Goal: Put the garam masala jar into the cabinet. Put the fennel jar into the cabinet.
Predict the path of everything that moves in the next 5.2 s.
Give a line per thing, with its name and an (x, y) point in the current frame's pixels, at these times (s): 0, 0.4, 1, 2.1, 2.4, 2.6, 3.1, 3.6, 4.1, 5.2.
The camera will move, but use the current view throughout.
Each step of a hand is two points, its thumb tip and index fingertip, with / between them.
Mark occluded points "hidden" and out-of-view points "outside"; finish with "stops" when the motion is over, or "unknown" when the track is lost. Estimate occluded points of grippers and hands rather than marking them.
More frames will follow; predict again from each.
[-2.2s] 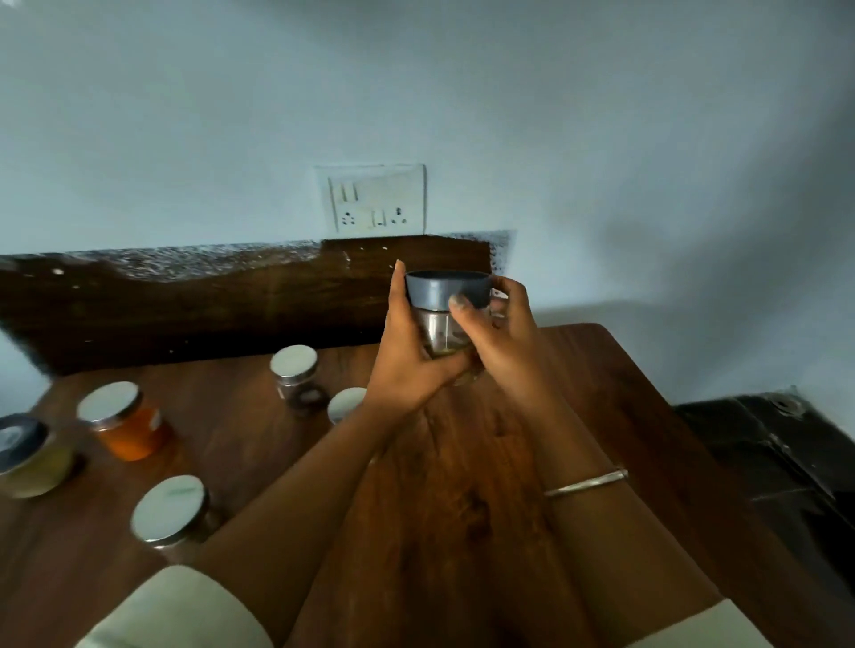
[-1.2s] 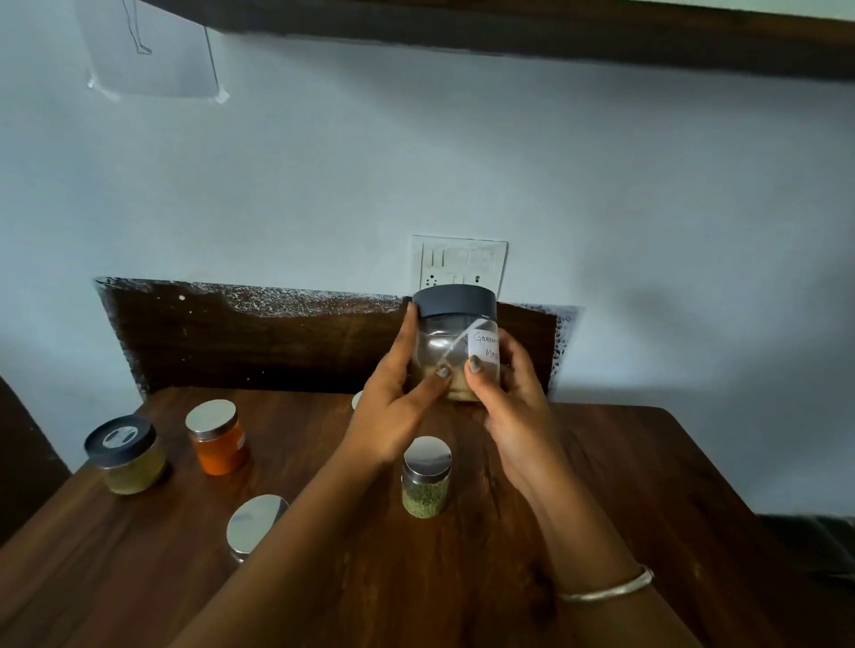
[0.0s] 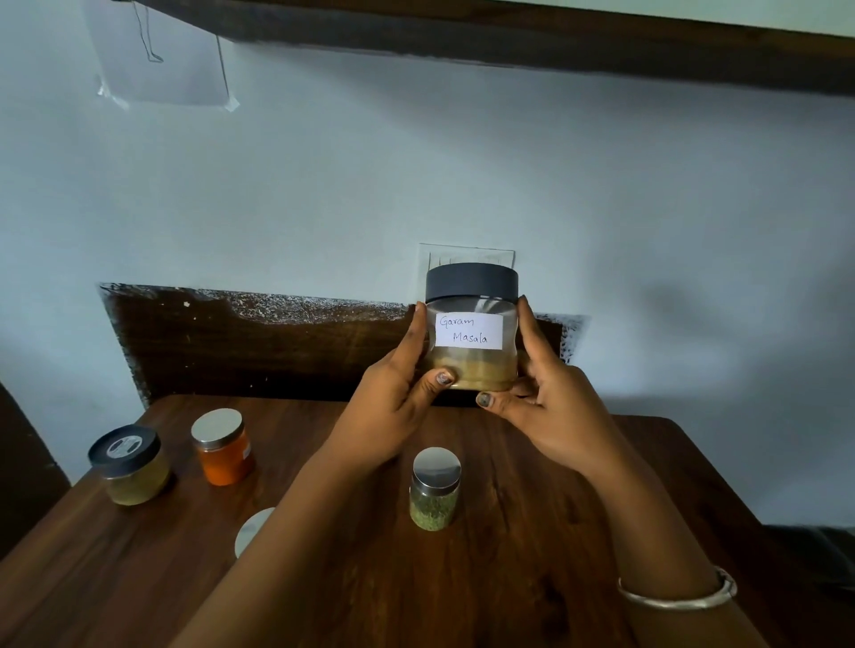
garam masala jar with dark lid: (472, 327) (459, 232) outside outside stops
fennel jar with steel lid: (434, 489) (434, 489) (434, 489) (434, 489) (434, 489) (434, 489) (434, 489) (440, 482) (455, 456) (441, 416)
left hand: (452, 373)/(422, 293) (438, 279)/(412, 188) outside outside (411, 39)/outside (412, 161)/(405, 95) (424, 427)/(418, 387) (431, 495)/(423, 450) (461, 494)/(425, 404) (442, 448)/(405, 368)
right hand: (471, 399)/(525, 292) (452, 304)/(513, 196) (443, 7)/outside outside (418, 36)/outside (413, 158)/(440, 94) (424, 440)/(439, 394) (430, 503)/(440, 443) (439, 459)/(458, 416) (457, 414)/(441, 400)

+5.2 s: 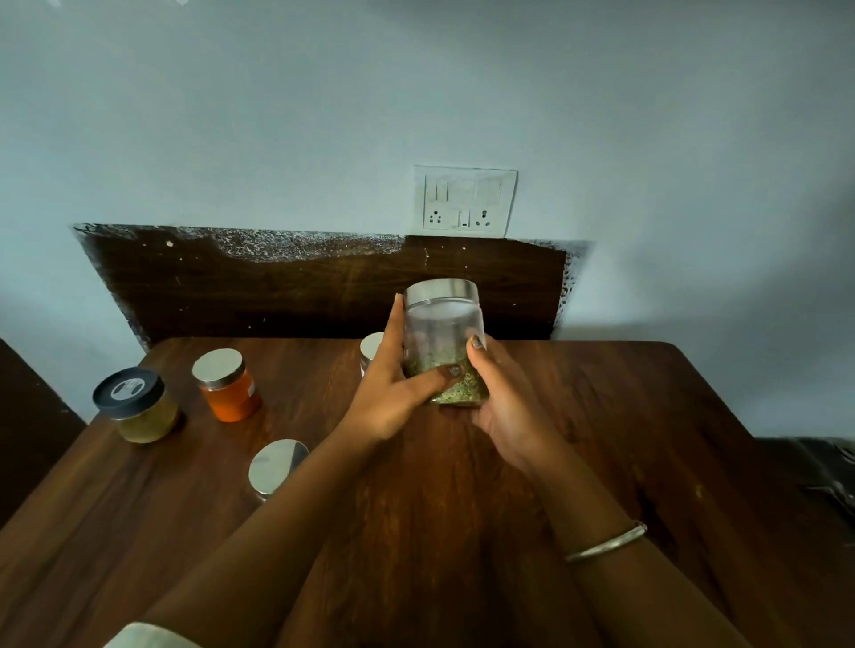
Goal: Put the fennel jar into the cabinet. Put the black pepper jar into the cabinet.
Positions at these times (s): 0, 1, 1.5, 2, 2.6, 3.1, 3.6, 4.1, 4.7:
fennel jar with steel lid: (445, 342) (449, 310) (470, 255) outside outside outside outside outside hidden
left hand: (447, 375)/(404, 297) (453, 363)/(401, 274) (468, 318)/(419, 218) (511, 12)/outside outside outside outside (414, 131)/(422, 35) (364, 352)/(357, 304)
right hand: (462, 340)/(444, 328) (450, 375)/(481, 291) (478, 323)/(513, 226) (525, 30)/outside outside outside outside (399, 120)/(410, 21) (363, 349)/(377, 306)

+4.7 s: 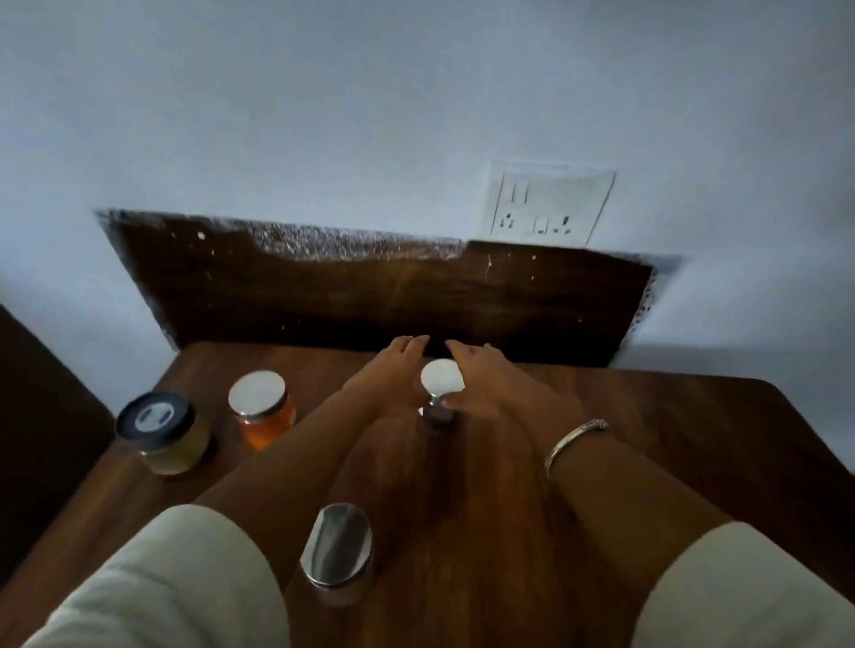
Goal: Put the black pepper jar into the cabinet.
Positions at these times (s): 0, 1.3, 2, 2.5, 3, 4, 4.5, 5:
black pepper jar with steel lid: (441, 391) (473, 397) (602, 451) (771, 464) (783, 461) (787, 302) outside outside
left hand: (434, 396)/(425, 333) (487, 434)/(426, 324) (630, 532)/(494, 345) (731, 543)/(599, 343) (728, 574)/(621, 332) (702, 433)/(670, 194) outside outside
right hand: (435, 394)/(449, 337) (439, 384)/(500, 337) (669, 481)/(599, 378) (794, 515)/(772, 380) (740, 544)/(773, 362) (702, 423)/(841, 253) outside outside

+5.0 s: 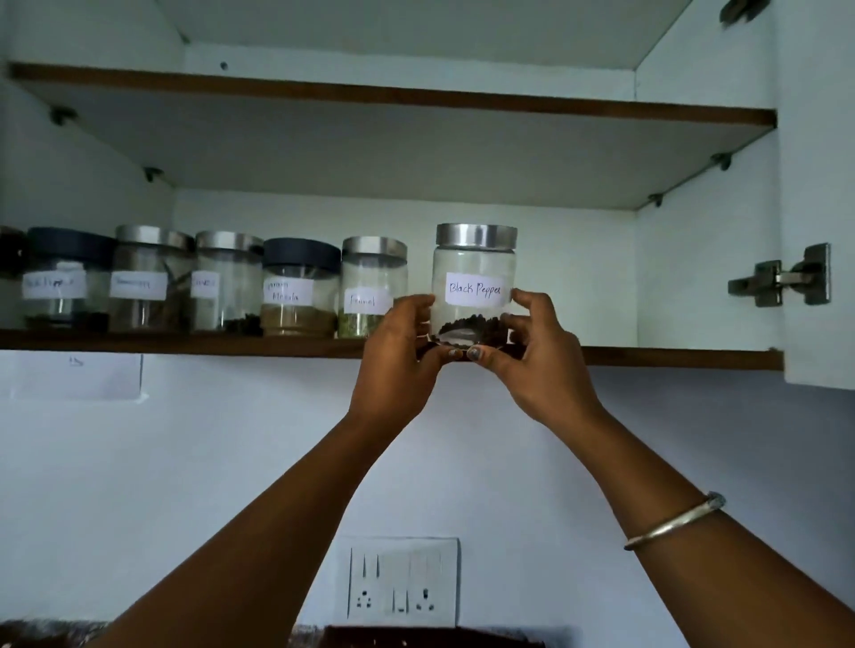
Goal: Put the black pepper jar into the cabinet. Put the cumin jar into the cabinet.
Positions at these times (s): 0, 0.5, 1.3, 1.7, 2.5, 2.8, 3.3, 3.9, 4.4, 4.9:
black pepper jar with steel lid: (472, 289) (447, 291) stops
left hand: (449, 345)/(434, 293) (436, 346)/(419, 305) (384, 481)/(387, 386) outside unknown
right hand: (464, 351)/(503, 293) (445, 337)/(478, 320) (368, 472)/(401, 378) outside unknown

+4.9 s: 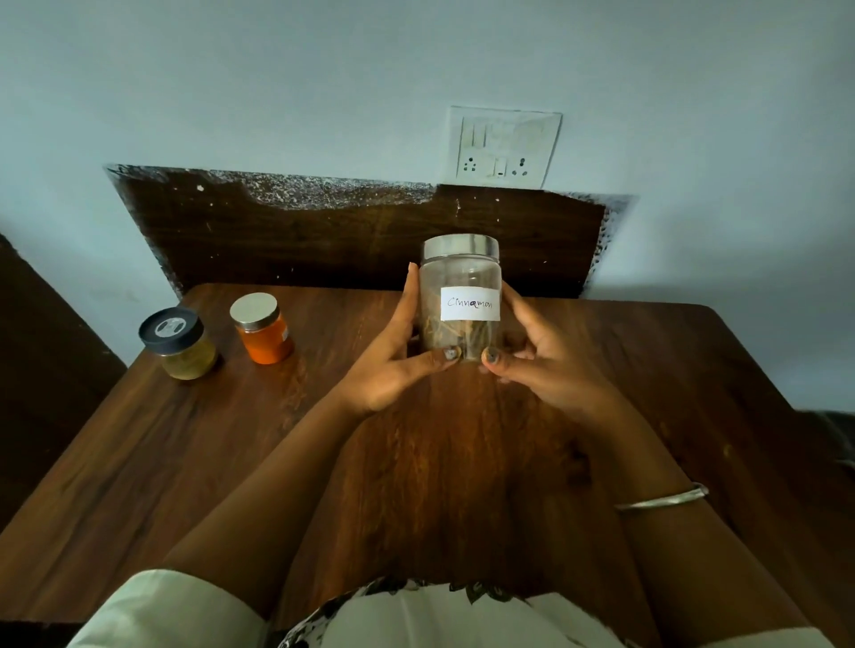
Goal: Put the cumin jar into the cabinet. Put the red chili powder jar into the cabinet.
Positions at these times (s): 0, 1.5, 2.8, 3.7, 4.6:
cinnamon jar with steel lid: (461, 299) outside outside stops
left hand: (455, 355)/(415, 266) outside outside (329, 215)/(309, 152) (262, 337)/(246, 288)
right hand: (478, 357)/(500, 276) outside outside (324, 207)/(315, 155) (258, 339)/(275, 295)

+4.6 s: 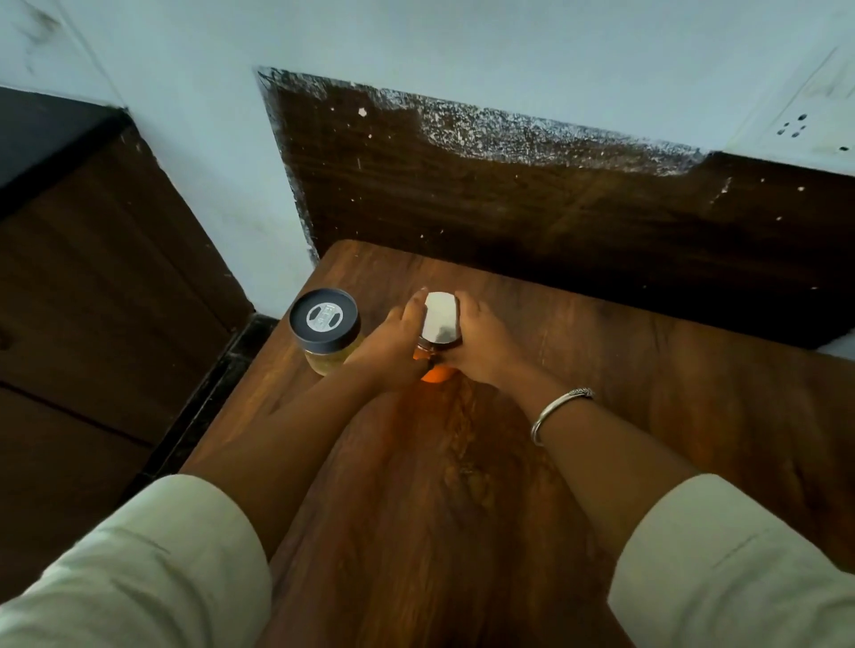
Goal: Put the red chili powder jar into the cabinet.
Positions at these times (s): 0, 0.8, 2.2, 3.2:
red chili powder jar: (438, 338) (763, 429) outside hidden
left hand: (437, 357)/(423, 280) (746, 433)/(638, 297) outside unknown
right hand: (428, 354)/(453, 291) (747, 363)/(715, 320) outside unknown

